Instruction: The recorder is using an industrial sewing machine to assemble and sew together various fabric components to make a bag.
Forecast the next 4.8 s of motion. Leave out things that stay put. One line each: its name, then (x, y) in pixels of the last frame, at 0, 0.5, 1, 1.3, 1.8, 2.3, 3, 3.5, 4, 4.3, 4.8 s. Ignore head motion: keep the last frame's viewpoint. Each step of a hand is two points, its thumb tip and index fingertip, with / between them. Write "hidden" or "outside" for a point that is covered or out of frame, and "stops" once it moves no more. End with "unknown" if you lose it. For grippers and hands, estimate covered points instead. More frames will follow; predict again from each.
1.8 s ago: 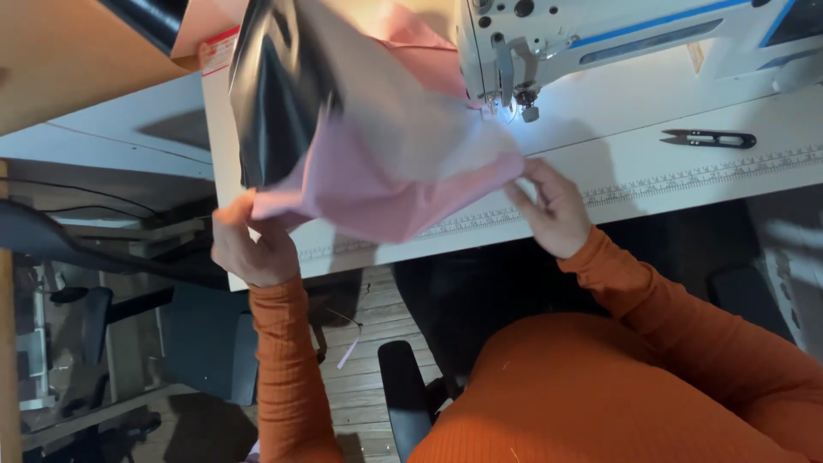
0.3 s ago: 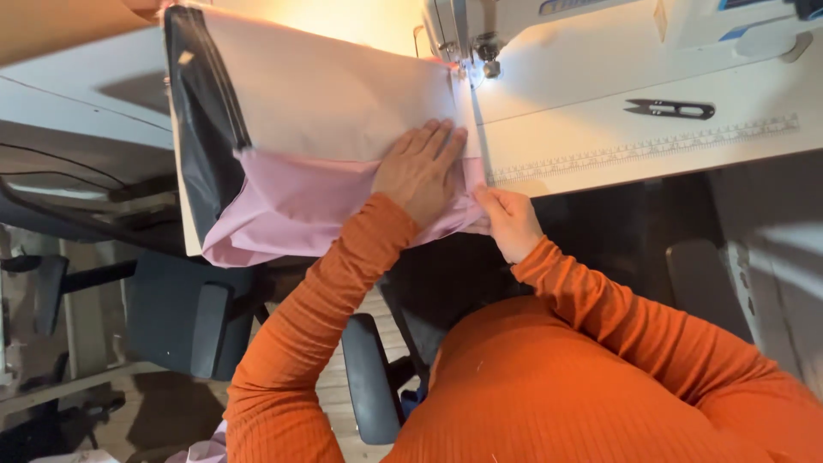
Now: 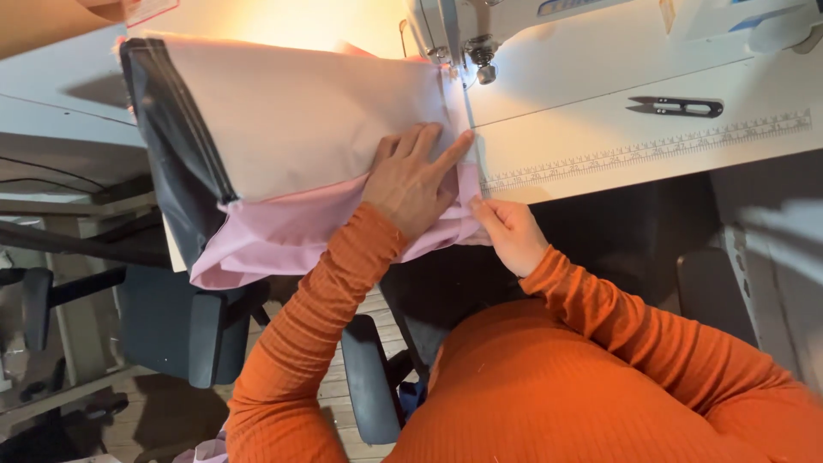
pink, white and black fabric bag: (306, 152) (296, 159) (285, 166) (283, 169) (281, 165) (277, 162) (287, 148) (292, 142) (290, 145) (291, 148) (284, 143)
left hand: (446, 185)/(468, 132) (445, 186)/(469, 135) (449, 182)/(461, 144) (456, 164)/(454, 137) (452, 162)/(454, 131) (447, 160)/(447, 124) (453, 151)/(441, 101) (456, 153)/(441, 95) (458, 146)/(444, 89) (456, 143)/(445, 85) (438, 132)/(440, 85)
right hand: (478, 204)/(460, 215) (474, 217)/(461, 232) (471, 223)/(461, 245) (469, 225)/(466, 248) (482, 246)/(478, 236) (457, 192)/(460, 160) (463, 201)/(469, 157) (467, 202)/(470, 155) (469, 199)/(473, 146) (469, 197)/(474, 140) (470, 195)/(477, 139)

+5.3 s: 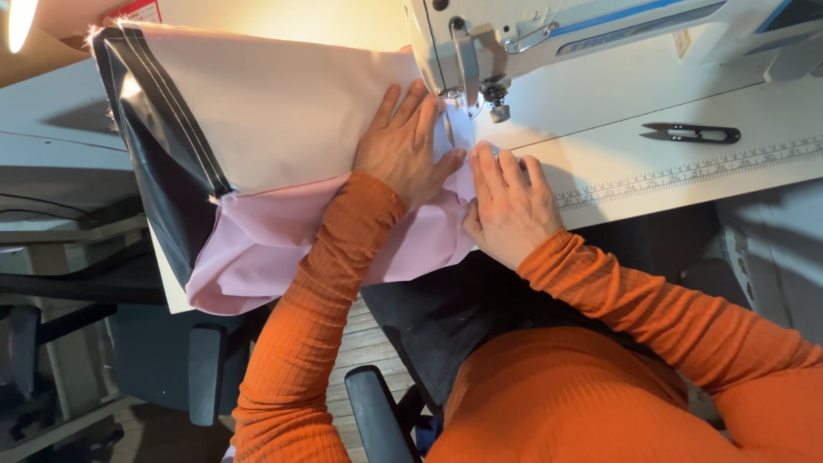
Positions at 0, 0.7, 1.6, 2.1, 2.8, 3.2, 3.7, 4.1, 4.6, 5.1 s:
pink, white and black fabric bag: (285, 161) (294, 183) (294, 194) (297, 196) (292, 190) (293, 171) stops
left hand: (454, 145)/(438, 104) (434, 207)/(444, 171) (451, 214)/(455, 182) (455, 224)/(461, 192) (457, 224)/(463, 189) (456, 178)/(441, 156) (445, 170)/(447, 132) (449, 167)/(445, 134) (451, 164)/(445, 126) (451, 159)/(444, 120)
right hand: (477, 207)/(480, 152) (476, 210)/(467, 170) (481, 207)/(464, 189) (486, 208)/(470, 196) (483, 204)/(472, 194) (485, 227)/(471, 186) (481, 231)/(475, 193) (482, 231)/(473, 192) (474, 236)/(471, 189) (475, 235)/(474, 188)

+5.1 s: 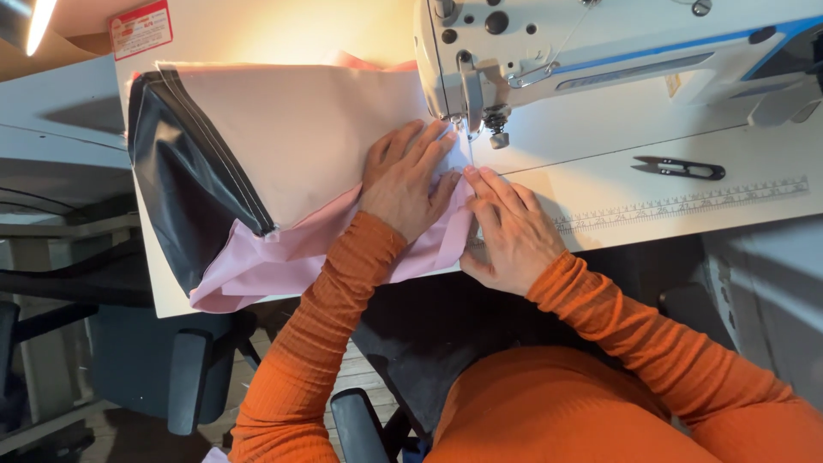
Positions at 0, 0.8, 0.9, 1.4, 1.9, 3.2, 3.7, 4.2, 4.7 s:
pink, white and black fabric bag: (296, 177) (295, 151) (296, 148) (292, 133) (305, 150) (407, 269) (355, 268) (348, 234) (339, 227)
left hand: (453, 175)/(449, 136) (454, 151)/(443, 114) (455, 148)/(445, 110) (451, 140)/(445, 102) (243, 315)/(196, 287) (289, 338)/(249, 350) (415, 323)/(418, 295) (467, 205)/(455, 152) (475, 203)/(481, 141)
right hand: (472, 251)/(474, 205) (464, 245)/(468, 192) (464, 244)/(469, 189) (463, 244)/(470, 186) (489, 257)/(476, 217) (537, 236)/(518, 233) (494, 241)/(500, 261) (500, 248)/(512, 270) (490, 270)/(507, 295)

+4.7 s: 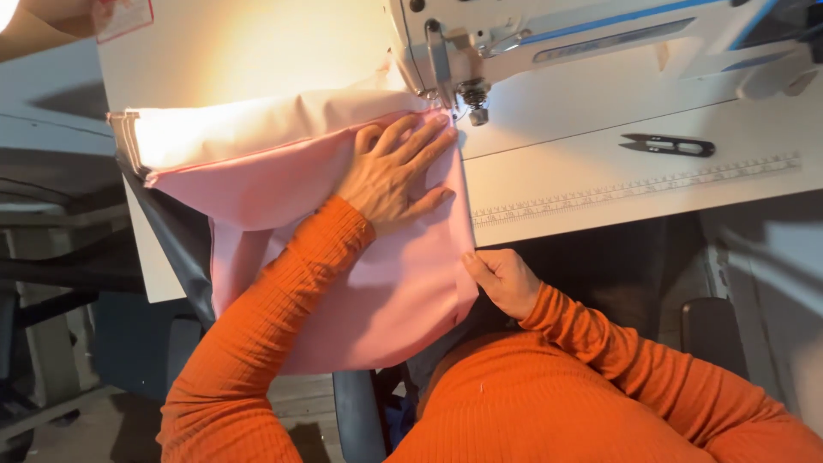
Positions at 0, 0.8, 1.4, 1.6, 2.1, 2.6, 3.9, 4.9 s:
pink, white and black fabric bag: (315, 219) (302, 221) (301, 216) (301, 220) (306, 222) (304, 228) (316, 220) (328, 201)
left hand: (446, 191)/(450, 129) (453, 214)/(458, 148) (442, 209)/(467, 162) (447, 213)/(466, 163) (465, 185)/(461, 151) (471, 229)/(453, 151) (465, 211)/(451, 126) (462, 183)/(428, 82)
right hand: (467, 257)/(486, 281) (465, 263)/(465, 279) (465, 281)/(485, 301) (465, 281)/(479, 300) (462, 280)/(481, 301) (471, 278)/(485, 276) (487, 257)/(476, 247) (491, 267)/(471, 220)

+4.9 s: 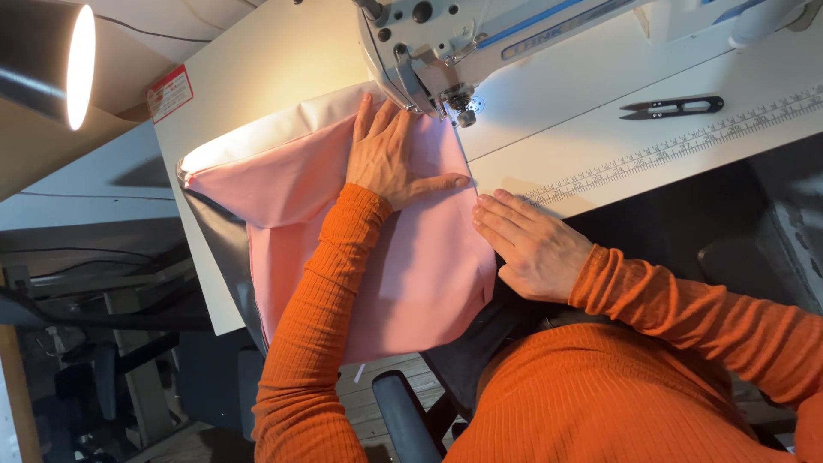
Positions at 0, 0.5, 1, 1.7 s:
pink, white and black fabric bag: (345, 221) (337, 211) (338, 207) (339, 187)
left hand: (466, 184)/(420, 98) (466, 172)/(421, 79) (462, 162)/(419, 71) (457, 146)/(413, 48)
right hand: (507, 259)/(480, 217) (496, 260)/(479, 206) (486, 254)/(477, 196) (484, 235)/(477, 171)

